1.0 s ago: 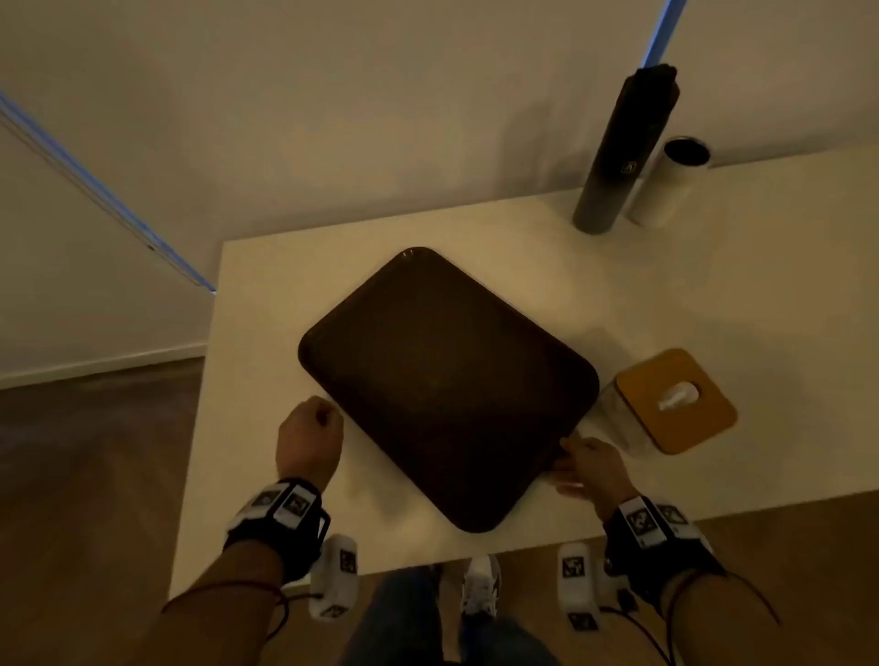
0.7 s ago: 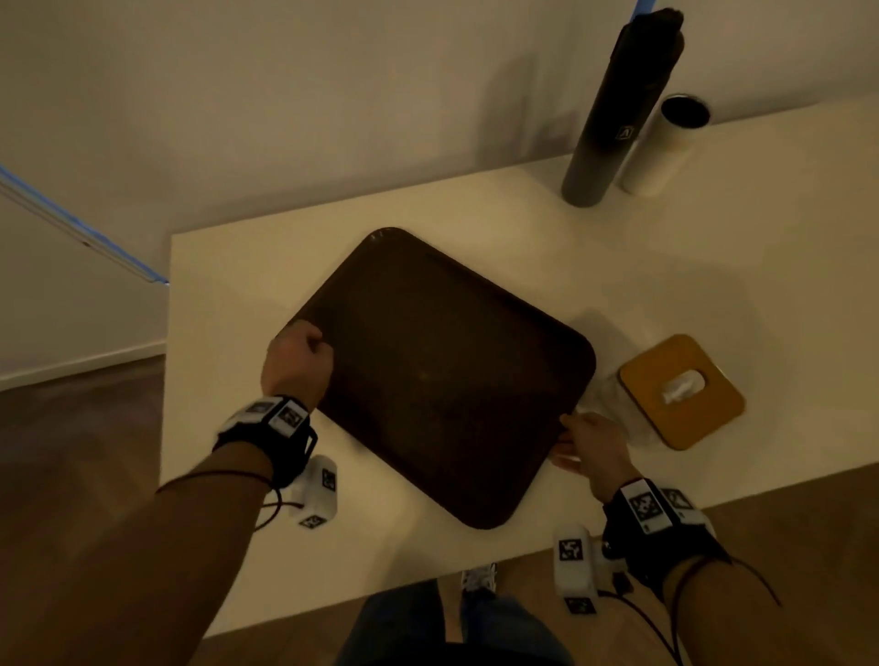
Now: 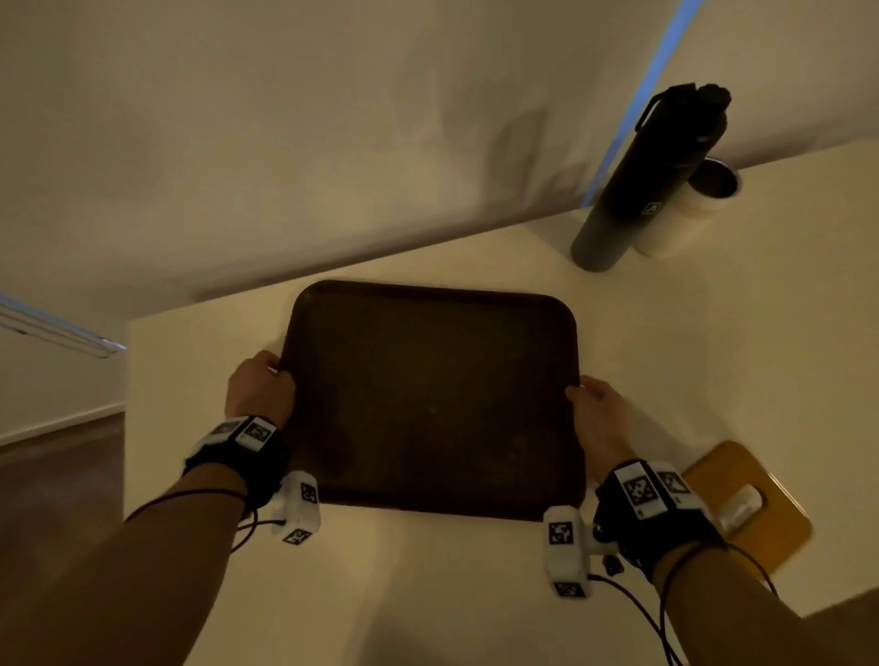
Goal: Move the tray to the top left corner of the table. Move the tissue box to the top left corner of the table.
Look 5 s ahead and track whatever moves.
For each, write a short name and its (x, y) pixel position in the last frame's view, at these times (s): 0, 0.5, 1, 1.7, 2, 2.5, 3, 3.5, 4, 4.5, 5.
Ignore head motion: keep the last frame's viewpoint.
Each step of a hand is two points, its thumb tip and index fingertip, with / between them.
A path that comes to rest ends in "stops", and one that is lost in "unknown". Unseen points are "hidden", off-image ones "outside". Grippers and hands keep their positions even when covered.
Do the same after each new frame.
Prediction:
dark brown tray: (433, 398) (438, 357) (429, 340) (431, 337) stops
tissue box with orange lid: (744, 508) (744, 508) (744, 508) (744, 508) (744, 508) (744, 508) (744, 508) (728, 519) (490, 490) (199, 420) (136, 347)
left hand: (279, 377)/(281, 367) (288, 365)/(296, 369) (287, 355)/(297, 362) (287, 353)/(294, 359) (288, 351)/(289, 356) (431, 368)/(438, 368) (656, 490)/(646, 477) (662, 496)/(663, 499) (419, 487)/(428, 486) (117, 429)/(136, 433) (78, 357)/(100, 366)
right hand: (570, 388)/(572, 377) (560, 306)/(568, 297) (551, 287)/(555, 278) (550, 286)/(556, 277) (560, 284)/(567, 271) (631, 330)/(630, 311) (824, 511)/(803, 493) (803, 535)/(770, 505) (561, 478)/(537, 453) (253, 386)/(242, 380) (191, 325)/(167, 326)

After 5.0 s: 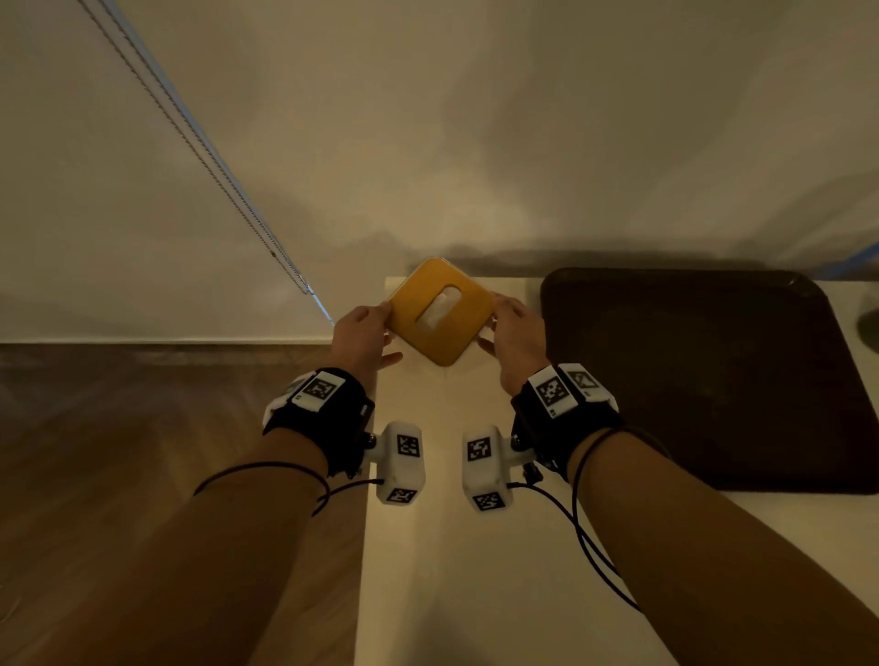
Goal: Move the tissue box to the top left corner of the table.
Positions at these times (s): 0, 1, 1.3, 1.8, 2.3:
tissue box with orange lid: (441, 310) (438, 301) (432, 300) (428, 292) (426, 290)
left hand: (387, 304)/(395, 317) (391, 280)/(403, 278) (383, 287)/(395, 281) (379, 292)/(387, 278) (378, 294)/(384, 273)
right hand: (496, 303)/(478, 298) (473, 330)/(484, 313) (473, 322)/(479, 301) (473, 300)/(469, 278) (471, 294)/(462, 271)

